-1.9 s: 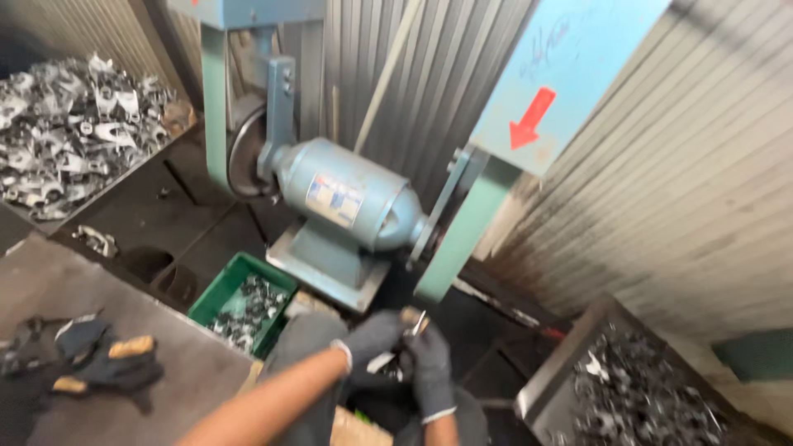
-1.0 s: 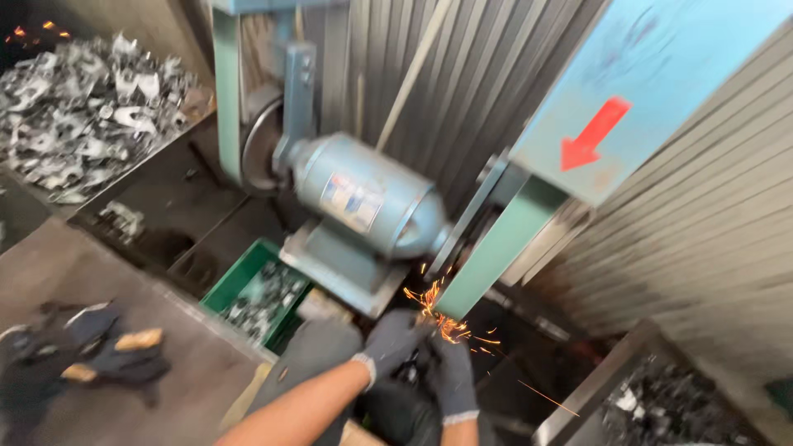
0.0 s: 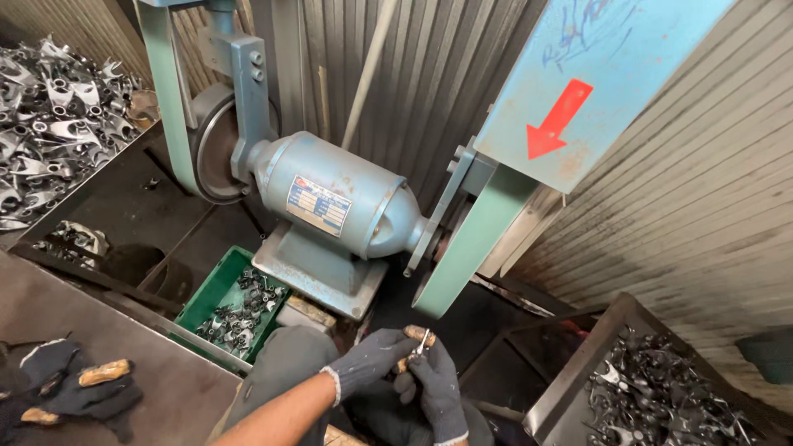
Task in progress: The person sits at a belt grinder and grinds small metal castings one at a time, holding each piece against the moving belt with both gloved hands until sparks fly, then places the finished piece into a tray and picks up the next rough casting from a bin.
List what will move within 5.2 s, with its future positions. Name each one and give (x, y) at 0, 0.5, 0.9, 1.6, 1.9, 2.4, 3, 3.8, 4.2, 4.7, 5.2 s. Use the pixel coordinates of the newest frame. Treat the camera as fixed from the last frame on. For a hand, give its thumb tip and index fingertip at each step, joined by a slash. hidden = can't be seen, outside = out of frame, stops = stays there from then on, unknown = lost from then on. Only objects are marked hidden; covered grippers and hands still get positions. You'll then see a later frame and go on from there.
small metal fork casting: (423, 343) (423, 326) (432, 340) hidden hidden hidden hidden hidden hidden hidden hidden
small metal fork casting: hidden hidden hidden hidden hidden hidden (409, 342) (425, 334) (415, 328) (439, 338) (418, 320)
left hand: (415, 344)/(417, 358) (419, 325)/(420, 339) (421, 353)/(416, 351) (400, 369)/(401, 358) (427, 406)/(428, 398) unknown
right hand: (414, 351)/(411, 329) (420, 340)/(415, 319) (439, 328)/(446, 312) (505, 389)/(518, 383) (495, 358)/(498, 360) (385, 318)/(378, 313) (420, 329)/(412, 322) (433, 334)/(435, 324) (429, 334)/(425, 325) (444, 337)/(446, 327) (417, 335)/(416, 332)

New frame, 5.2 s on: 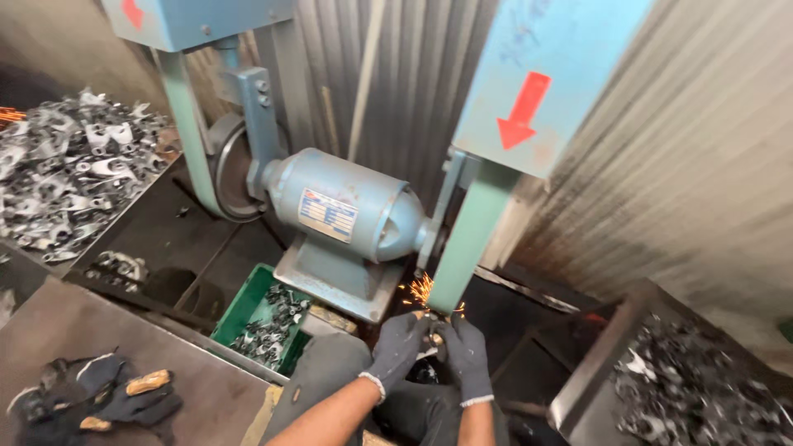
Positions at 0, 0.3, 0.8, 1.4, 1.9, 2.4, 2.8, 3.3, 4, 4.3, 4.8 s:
small metal fork casting: (435, 321) (435, 329) (442, 325) (437, 338) (436, 325) (445, 334) (455, 327) (442, 346) (433, 325) (446, 339) (436, 326)
left hand: (429, 318)/(434, 324) (433, 326)/(429, 335) (435, 330)/(438, 319) (424, 335)/(424, 319) (425, 321)/(418, 326) (434, 332)/(425, 339) (459, 341)/(452, 340) (432, 341)/(428, 340) (433, 329)/(435, 325) (435, 336)/(439, 342) (431, 321)/(433, 333)
right hand: (436, 336)/(435, 333) (449, 331)/(443, 333) (449, 331)/(454, 323) (437, 344)/(435, 335) (438, 332)/(433, 329) (451, 323)/(441, 321) (465, 325)/(457, 318) (429, 315)/(432, 295) (436, 332)/(432, 325) (435, 344)/(436, 318) (431, 340)/(432, 328)

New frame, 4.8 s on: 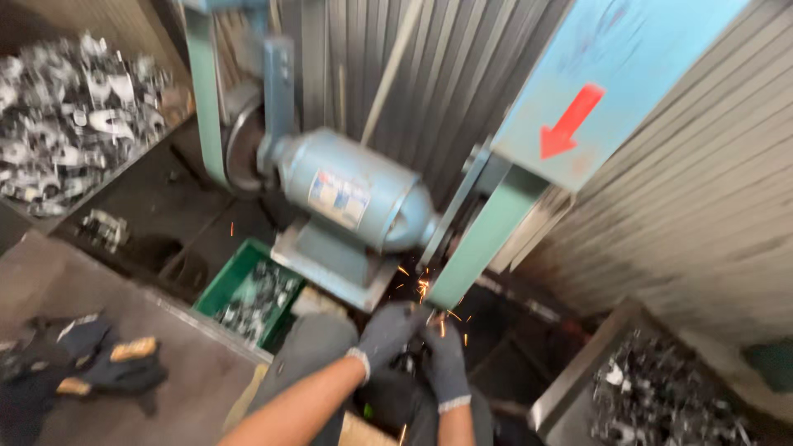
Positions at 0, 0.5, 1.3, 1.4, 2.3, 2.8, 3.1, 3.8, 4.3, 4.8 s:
small metal fork casting: (429, 320) (433, 317) (442, 324) (450, 316) hidden hidden hidden hidden hidden hidden
small metal fork casting: hidden hidden hidden hidden hidden (433, 366) (443, 361) (426, 324) (427, 323) (450, 327)
left hand: (427, 314)/(426, 326) (424, 319)/(429, 326) (437, 329)/(435, 340) (445, 331)/(446, 336) (447, 382)/(436, 378) (431, 377)/(441, 359) (439, 364)/(453, 338) (425, 322)/(416, 322) (425, 322)/(411, 326) (442, 332)/(427, 332)
right hand: (421, 332)/(423, 322) (424, 331)/(421, 318) (448, 321)/(460, 307) (456, 320)/(465, 311) (564, 405)/(579, 396) (443, 383)/(465, 358) (439, 356)/(431, 347) (435, 324)/(428, 319) (439, 327)/(434, 318) (454, 331)/(457, 321)

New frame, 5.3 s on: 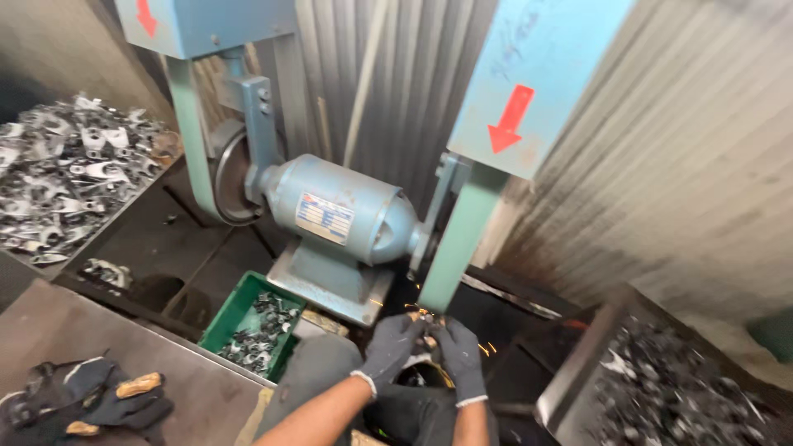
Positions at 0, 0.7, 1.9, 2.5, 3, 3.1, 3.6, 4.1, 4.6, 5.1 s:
small metal fork casting: (430, 322) (435, 331) (433, 323) (429, 335) (435, 340) (427, 327) (431, 331) (417, 330) (427, 342) (427, 333)
left hand: (423, 319)/(429, 327) (426, 332)/(423, 331) (425, 325)/(420, 332) (430, 333)/(421, 337) (427, 334)/(432, 350) (426, 326)/(428, 340) (426, 319)/(433, 324) (419, 318)/(422, 329) (422, 333)/(425, 346) (425, 336)/(434, 324)
right hand: (429, 339)/(424, 335) (439, 333)/(430, 340) (446, 323)/(437, 324) (437, 353)/(451, 321) (417, 355)/(417, 324) (420, 345)/(417, 324) (423, 338)/(419, 316) (415, 344)/(412, 345) (419, 348)/(420, 322) (426, 338)/(423, 322)

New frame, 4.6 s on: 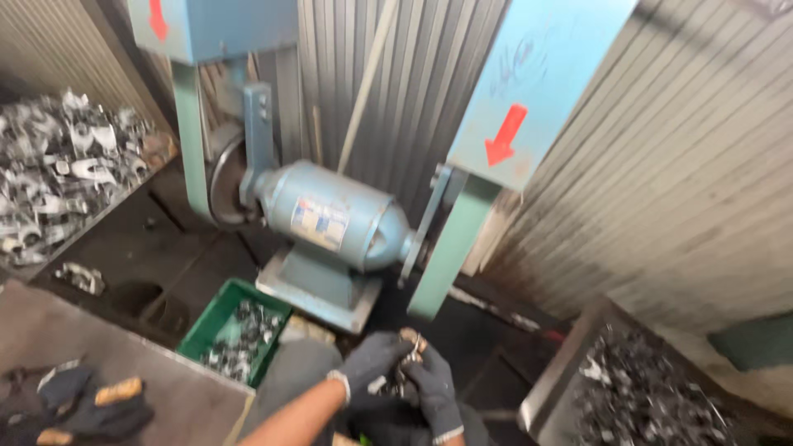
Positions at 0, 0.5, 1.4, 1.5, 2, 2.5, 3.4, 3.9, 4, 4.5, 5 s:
small metal fork casting: (414, 351) (414, 341) (433, 343) hidden hidden hidden hidden hidden hidden hidden hidden
left hand: (410, 341)/(412, 354) (413, 344)/(421, 333) (424, 362)/(428, 343) (417, 365)/(416, 351) (430, 421)/(431, 416) outside/(429, 438) outside outside outside outside outside
right hand: (406, 356)/(407, 331) (413, 347)/(410, 331) (460, 346)/(461, 333) (482, 364)/(489, 352) outside outside outside outside outside (566, 438)/(576, 419) (559, 421)/(578, 418)

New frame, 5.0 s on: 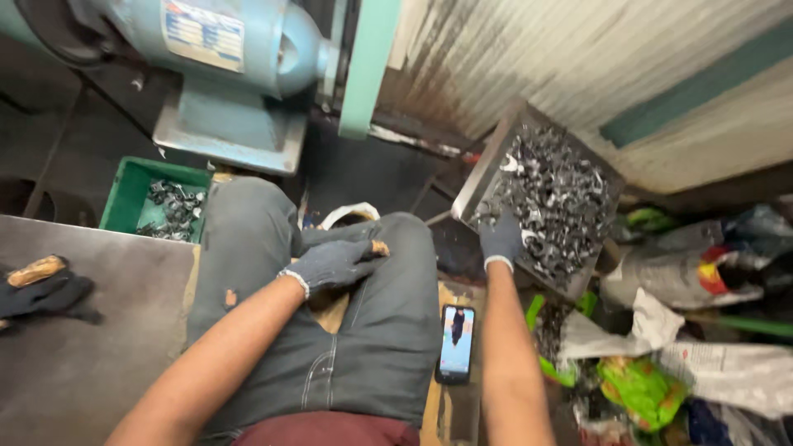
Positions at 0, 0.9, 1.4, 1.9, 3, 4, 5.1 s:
small metal fork casting: (488, 213) (361, 230) (335, 191) (353, 173) (361, 182) (359, 164) (336, 183)
left hand: (375, 266)/(384, 254) (362, 232)/(362, 209) (336, 181)/(325, 182) (359, 169)/(358, 175) (360, 181)/(352, 176) (353, 165)/(350, 173) (328, 165)/(340, 164)
right hand: (485, 212)/(499, 207) (359, 232)/(352, 236) (350, 184)/(346, 192) (366, 172)/(364, 168) (373, 176)/(372, 167) (362, 176)/(361, 175) (333, 191)/(350, 184)

